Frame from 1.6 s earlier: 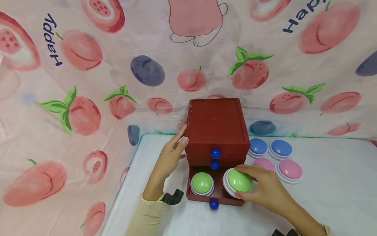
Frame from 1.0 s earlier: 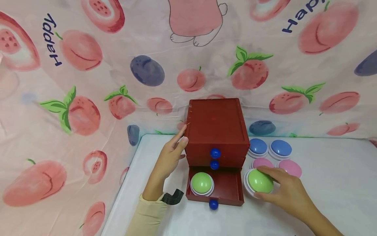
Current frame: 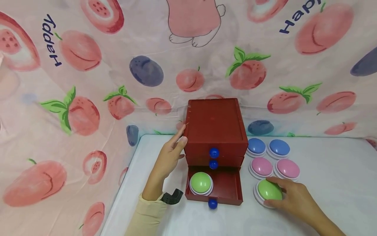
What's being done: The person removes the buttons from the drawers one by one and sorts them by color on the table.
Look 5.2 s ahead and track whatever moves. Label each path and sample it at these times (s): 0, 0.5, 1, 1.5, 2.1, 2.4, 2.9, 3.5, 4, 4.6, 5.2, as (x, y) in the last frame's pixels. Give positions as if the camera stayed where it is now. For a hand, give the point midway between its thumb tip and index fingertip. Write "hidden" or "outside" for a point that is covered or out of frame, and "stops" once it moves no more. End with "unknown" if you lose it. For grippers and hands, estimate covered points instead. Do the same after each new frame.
green button with white base: (201, 183) (201, 183) (201, 183) (201, 183) (201, 183) (201, 183) (200, 183) (200, 183) (200, 183) (203, 182) (212, 182)
right hand: (264, 191) (264, 191) (263, 190) (256, 182) (222, 182) (208, 183) (201, 182) (199, 182) (200, 182) (201, 181) (210, 179)

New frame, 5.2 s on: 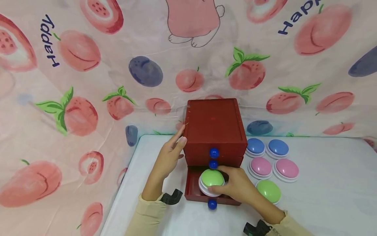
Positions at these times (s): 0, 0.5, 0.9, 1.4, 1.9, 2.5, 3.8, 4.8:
green button with white base: (212, 181) (226, 182) (250, 178) (287, 177) (301, 187) (299, 195) stops
right hand: (210, 178) (226, 180) (249, 176) (286, 175) (301, 184) (297, 193) (276, 183) (207, 195)

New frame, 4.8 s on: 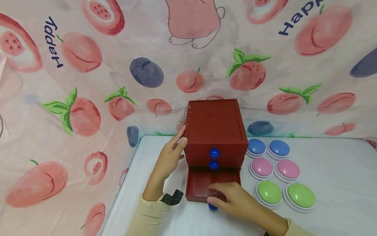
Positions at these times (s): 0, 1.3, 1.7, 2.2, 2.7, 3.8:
dark red drawer with blue knob: (214, 187) (213, 182) (214, 177) (214, 176) (214, 176) hidden
right hand: (208, 195) (211, 192) (210, 182) (210, 179) (214, 184) unknown

